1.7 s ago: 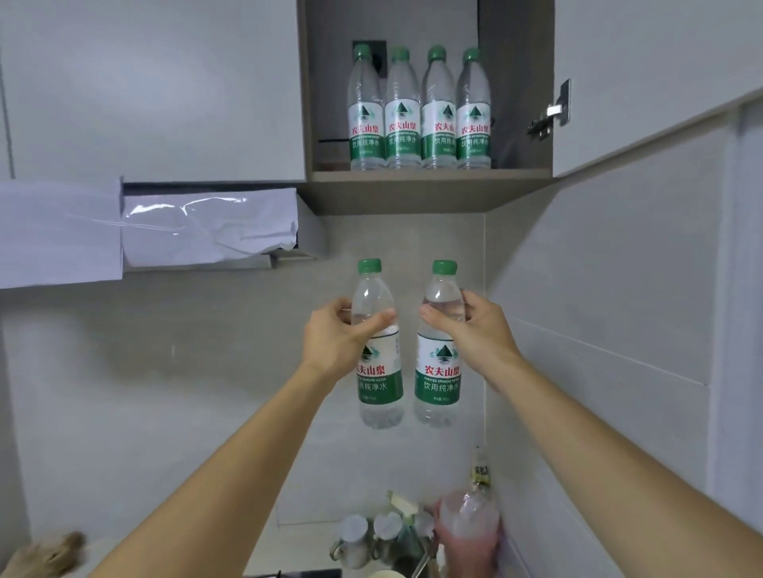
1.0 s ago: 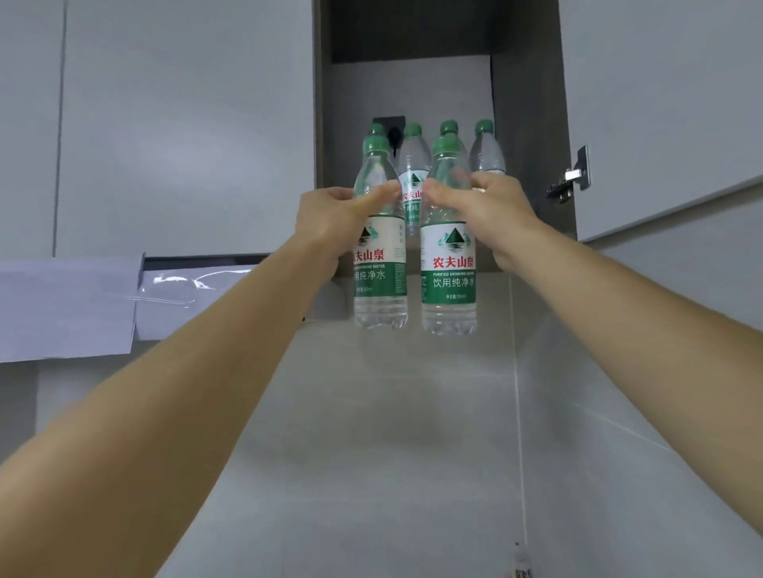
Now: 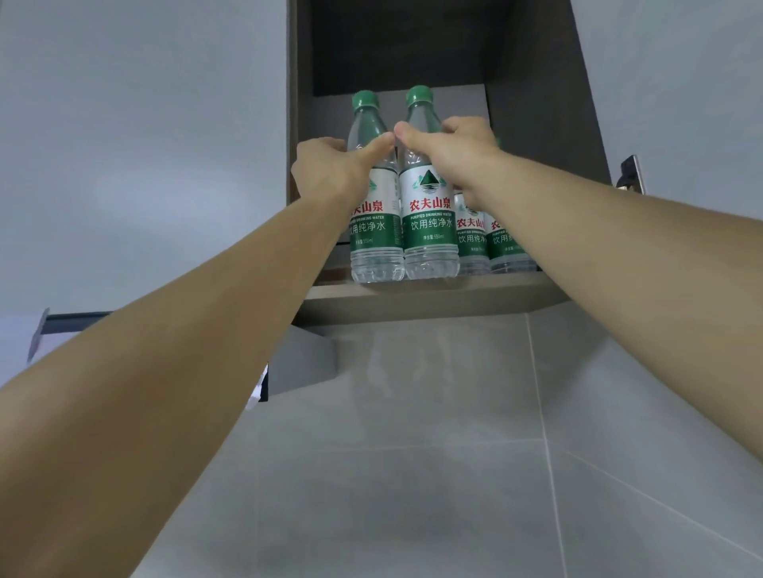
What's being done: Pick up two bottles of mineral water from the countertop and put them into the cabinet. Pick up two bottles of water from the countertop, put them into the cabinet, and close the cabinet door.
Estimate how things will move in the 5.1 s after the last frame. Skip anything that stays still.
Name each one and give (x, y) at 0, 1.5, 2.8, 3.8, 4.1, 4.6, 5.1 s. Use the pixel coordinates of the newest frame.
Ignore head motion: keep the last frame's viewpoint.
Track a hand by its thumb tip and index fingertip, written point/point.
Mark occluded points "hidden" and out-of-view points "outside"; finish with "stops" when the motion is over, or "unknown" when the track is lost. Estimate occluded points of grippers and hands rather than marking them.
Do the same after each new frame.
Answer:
left hand: (396, 129)/(352, 147) (391, 249)/(371, 220) (426, 512)/(410, 439) outside outside outside outside
right hand: (392, 121)/(422, 141) (399, 238)/(442, 208) (458, 522)/(480, 440) outside outside outside outside

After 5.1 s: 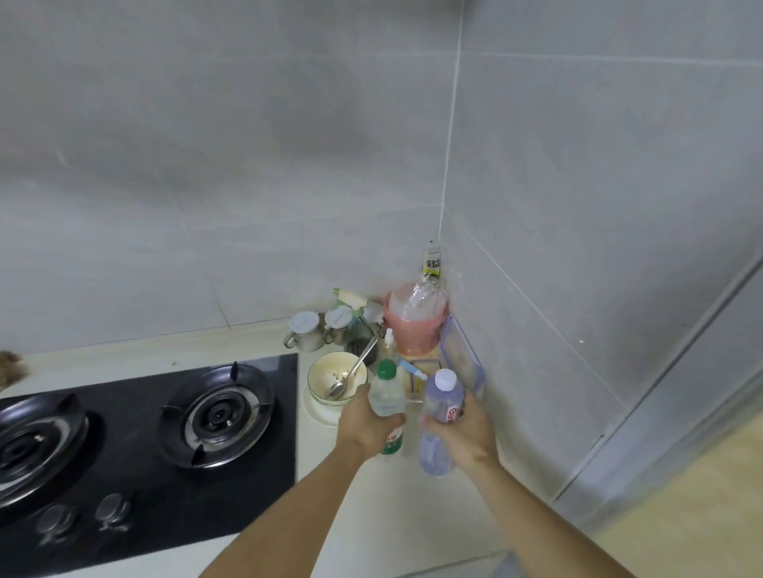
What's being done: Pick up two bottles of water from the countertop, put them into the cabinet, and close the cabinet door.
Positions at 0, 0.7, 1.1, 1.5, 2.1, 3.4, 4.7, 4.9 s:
green-capped water bottle: (387, 406) (363, 147) outside hidden hidden hidden outside outside
white-capped Ganten water bottle: (441, 422) (445, 189) outside outside hidden outside outside outside
left hand: (404, 419)/(385, 397) (398, 146)/(362, 132) outside unknown
right hand: (417, 420)/(440, 392) (401, 164)/(436, 147) outside unknown

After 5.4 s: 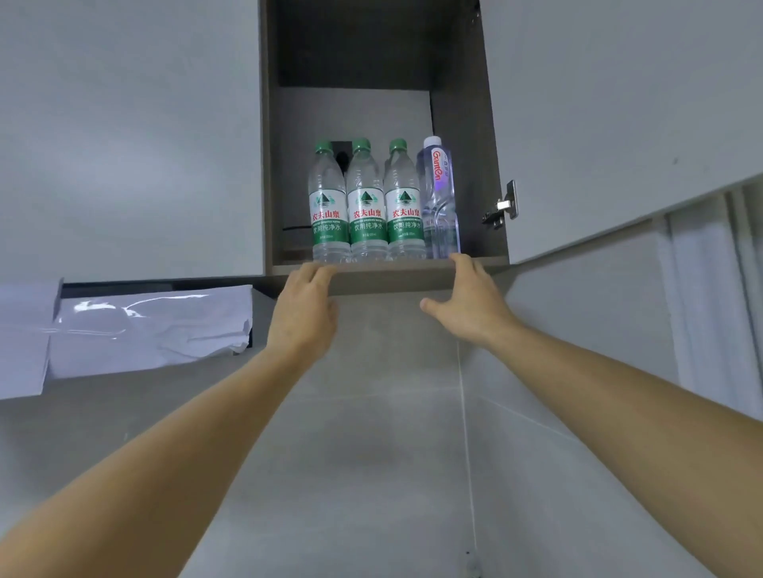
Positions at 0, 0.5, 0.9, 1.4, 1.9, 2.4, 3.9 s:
gray cabinet door: (626, 113) (626, 113) (626, 113) outside outside (449, 5) (398, 139)
left hand: (324, 303)/(329, 268) (377, 309)/(365, 267) (590, 275)/(558, 207) outside outside (427, 156)/(420, 88) (286, 262)/(266, 225)
right hand: (423, 299)/(451, 255) (499, 339)/(533, 256) outside outside (749, 159)/outside (420, 189)/(438, 84) (321, 267)/(338, 224)

